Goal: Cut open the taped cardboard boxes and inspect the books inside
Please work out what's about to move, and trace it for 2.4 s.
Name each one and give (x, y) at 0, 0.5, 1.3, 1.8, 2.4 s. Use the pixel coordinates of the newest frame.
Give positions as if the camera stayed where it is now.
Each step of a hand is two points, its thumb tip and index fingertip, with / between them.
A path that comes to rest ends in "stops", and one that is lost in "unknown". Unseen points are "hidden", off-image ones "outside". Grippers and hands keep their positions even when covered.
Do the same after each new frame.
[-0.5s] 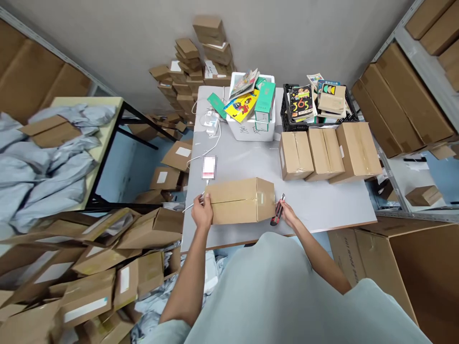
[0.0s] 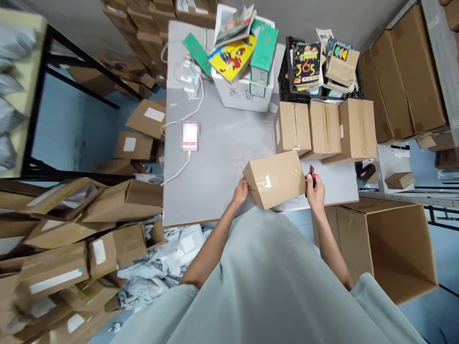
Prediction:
red and black utility knife: (311, 179) (289, 192) (253, 192) (254, 204) (303, 202)
left hand: (247, 179)/(247, 177) (257, 170)/(255, 161) (248, 171)/(252, 163) (249, 173)/(253, 165) (277, 178)/(287, 170)
right hand: (307, 175)/(303, 180) (285, 190)/(284, 191) (250, 195)/(254, 183) (255, 210)/(258, 200) (298, 204)/(299, 202)

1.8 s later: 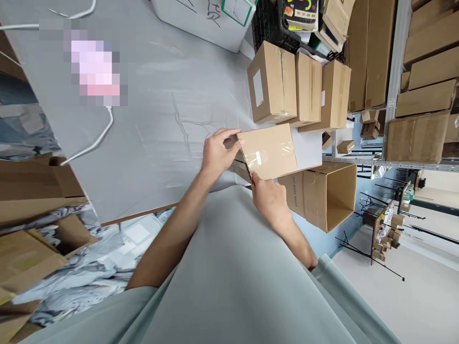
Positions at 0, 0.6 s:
red and black utility knife: (251, 178) (300, 171)
left hand: (243, 142)/(244, 133) (277, 148)/(286, 140)
right hand: (256, 183)/(252, 173) (298, 173)/(295, 172)

